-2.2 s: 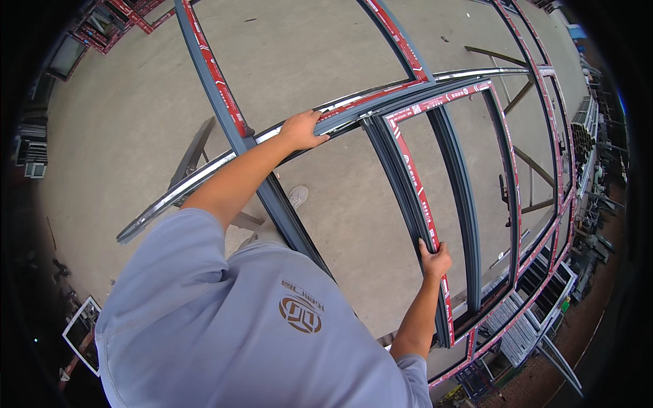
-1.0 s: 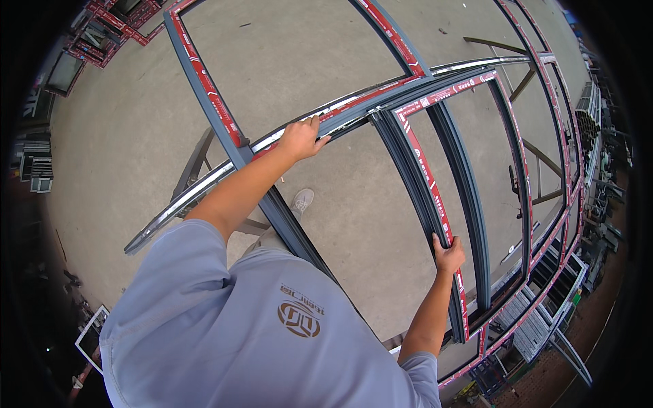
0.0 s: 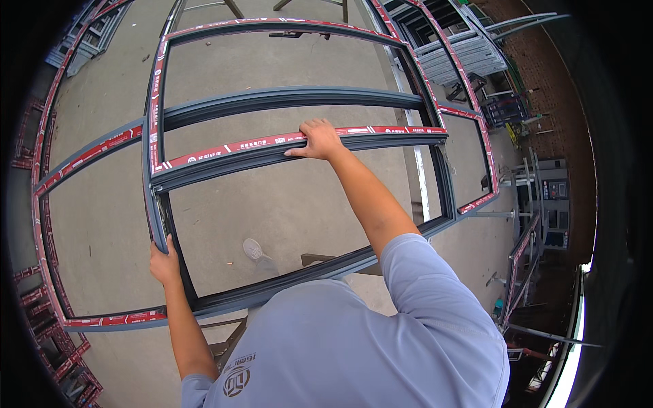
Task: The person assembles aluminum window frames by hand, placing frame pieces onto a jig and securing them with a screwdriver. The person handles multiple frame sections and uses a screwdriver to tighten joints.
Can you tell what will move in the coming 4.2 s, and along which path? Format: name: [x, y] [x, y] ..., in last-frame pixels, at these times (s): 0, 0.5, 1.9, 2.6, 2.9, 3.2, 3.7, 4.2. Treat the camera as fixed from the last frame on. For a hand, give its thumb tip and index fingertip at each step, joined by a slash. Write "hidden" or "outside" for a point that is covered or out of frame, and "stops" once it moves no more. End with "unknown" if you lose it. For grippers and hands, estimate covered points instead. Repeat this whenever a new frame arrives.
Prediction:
gray window sash with red tape: [291, 90] [309, 95] [313, 74] [301, 73] [286, 72] [276, 81] [276, 81] [277, 88]
left hand: [169, 236]/[154, 244] [161, 235]/[147, 241] [384, 142]/[373, 126] [383, 142]/[373, 127] [373, 143]/[365, 124] [274, 185]/[260, 158] [175, 258]/[147, 261] [169, 241]/[153, 244]
right hand: [290, 155]/[306, 136] [385, 166]/[399, 153] [433, 170]/[430, 172] [434, 170]/[437, 176] [433, 170]/[436, 178] [433, 171]/[442, 172] [398, 153]/[400, 158] [381, 120]/[378, 141]

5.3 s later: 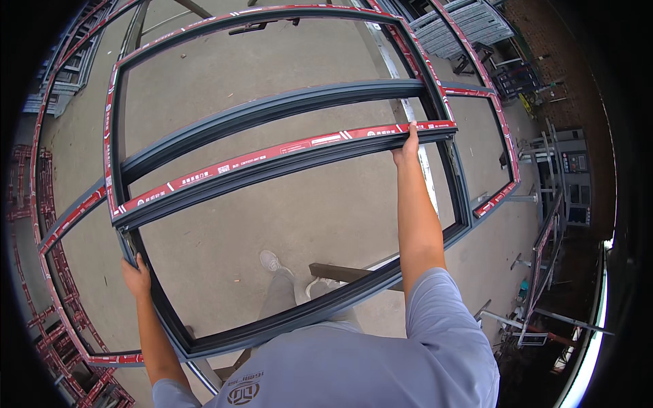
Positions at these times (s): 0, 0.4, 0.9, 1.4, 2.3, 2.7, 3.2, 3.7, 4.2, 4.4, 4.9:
gray window sash with red tape: [267, 90] [265, 88] [250, 92] [254, 81] [271, 85] [269, 83] [258, 74] [256, 81] [264, 76] [264, 77] [252, 64]
left hand: [137, 254]/[124, 256] [134, 254]/[121, 257] [134, 252]/[123, 257] [199, 217]/[178, 194] [389, 144]/[371, 132] [386, 141]/[368, 129] [385, 133]/[366, 120] [309, 153]/[288, 139] [302, 142]/[283, 129] [300, 142]/[282, 129] [292, 137]/[271, 125]
right hand: [416, 122]/[405, 127] [409, 118]/[399, 128] [407, 117]/[394, 131] [399, 124]/[389, 138] [444, 176]/[454, 168] [441, 172]/[451, 174] [439, 164]/[447, 174] [443, 166]/[450, 170] [443, 164]/[452, 174] [442, 164]/[450, 174] [438, 155]/[445, 165]

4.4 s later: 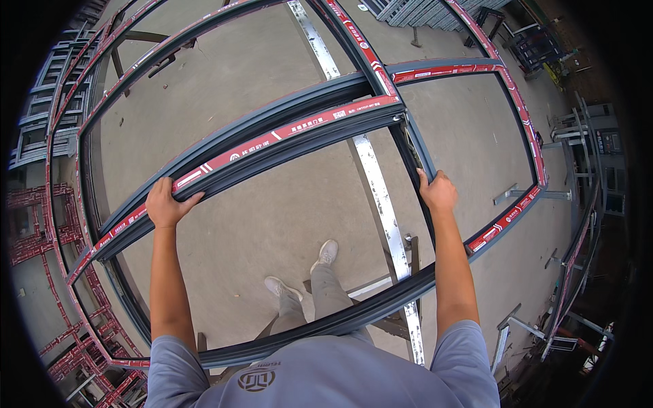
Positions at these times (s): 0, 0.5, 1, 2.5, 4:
gray window sash with red tape: [219, 97] [217, 87] [212, 87] [114, 183] [111, 183]
left hand: [199, 191]/[172, 187] [194, 185]/[167, 183] [190, 176]/[165, 173] [132, 279]/[124, 279] [131, 275]/[128, 280]
right hand: [419, 170]/[436, 181] [411, 158]/[427, 169] [404, 144]/[420, 152] [150, 197]/[136, 177] [143, 197]/[149, 178]

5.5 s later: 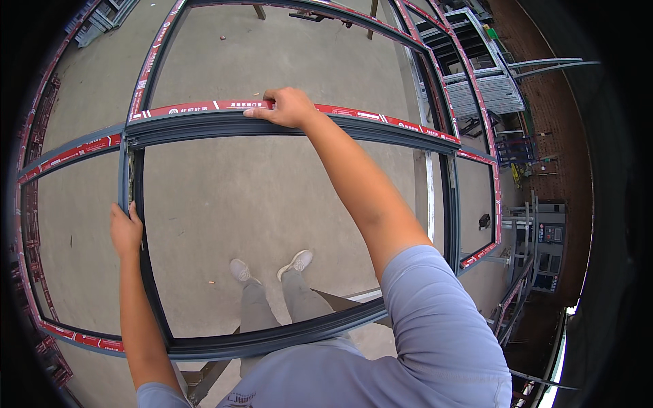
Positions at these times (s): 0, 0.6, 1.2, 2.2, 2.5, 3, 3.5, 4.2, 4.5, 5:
gray window sash with red tape: [296, 63] [273, 60] [273, 60] [281, 46] [265, 49] [270, 40] [261, 35] [268, 30] [267, 39] [301, 63]
left hand: [131, 203]/[120, 210] [122, 210]/[111, 215] [136, 208]/[124, 211] [137, 204]/[123, 190] [139, 201]/[124, 191] [146, 190]/[132, 191] [147, 186]/[134, 189] [143, 182]/[130, 185] [143, 184]/[131, 186] [127, 187]/[114, 192]
right hand: [250, 117]/[275, 110] [295, 77]/[304, 88] [194, 27]/[195, 41] [162, 34]/[178, 35] [168, 30]/[177, 33] [177, 21]/[187, 22] [263, 108]/[268, 78] [264, 98]/[276, 76] [258, 101]/[270, 79] [376, 141]/[398, 120]

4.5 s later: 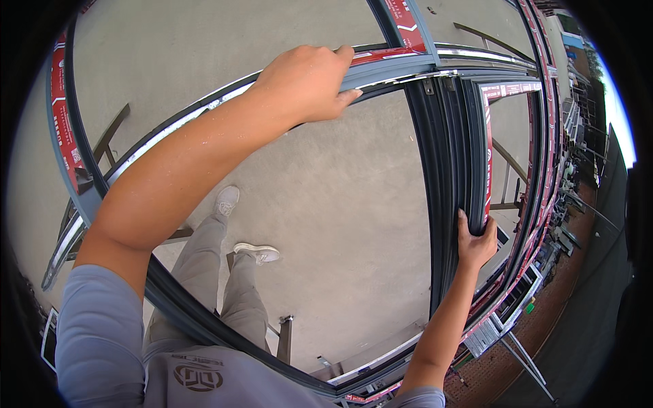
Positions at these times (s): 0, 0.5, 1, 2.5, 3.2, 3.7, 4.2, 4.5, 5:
gray window sash with red tape: [505, 178] [482, 211] [476, 241] [490, 247] [499, 215] stops
left hand: [346, 92]/[332, 65] [326, 56]/[306, 30] [465, 253]/[494, 249] [446, 311]/[462, 300] [392, 325]/[418, 324] [185, 326]/[176, 305] [148, 339]/[141, 326] [161, 345]/[155, 338] [148, 316]/[142, 307]
right hand: [461, 212]/[484, 218] [431, 304]/[455, 313] [400, 352]/[400, 357] [410, 347]/[401, 351] [407, 343]/[401, 348] [352, 349]/[363, 351] [299, 364]/[314, 365] [247, 371]/[260, 370] [237, 385]/[249, 386]

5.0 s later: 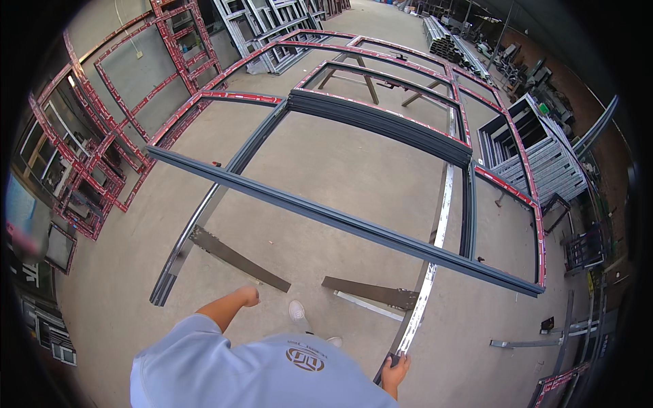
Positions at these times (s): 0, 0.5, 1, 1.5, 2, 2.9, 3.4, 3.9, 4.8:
left hand: [260, 303]/[254, 302] [292, 322]/[288, 317] [258, 310]/[252, 305] [328, 393]/[330, 386] outside outside outside [555, 374]/[565, 358] [581, 305]/[584, 291]
right hand: [388, 358]/[402, 351] [382, 400]/[386, 402] outside outside outside [466, 406]/[469, 404] [519, 378]/[521, 375] [572, 332]/[573, 331] [577, 272]/[578, 272]

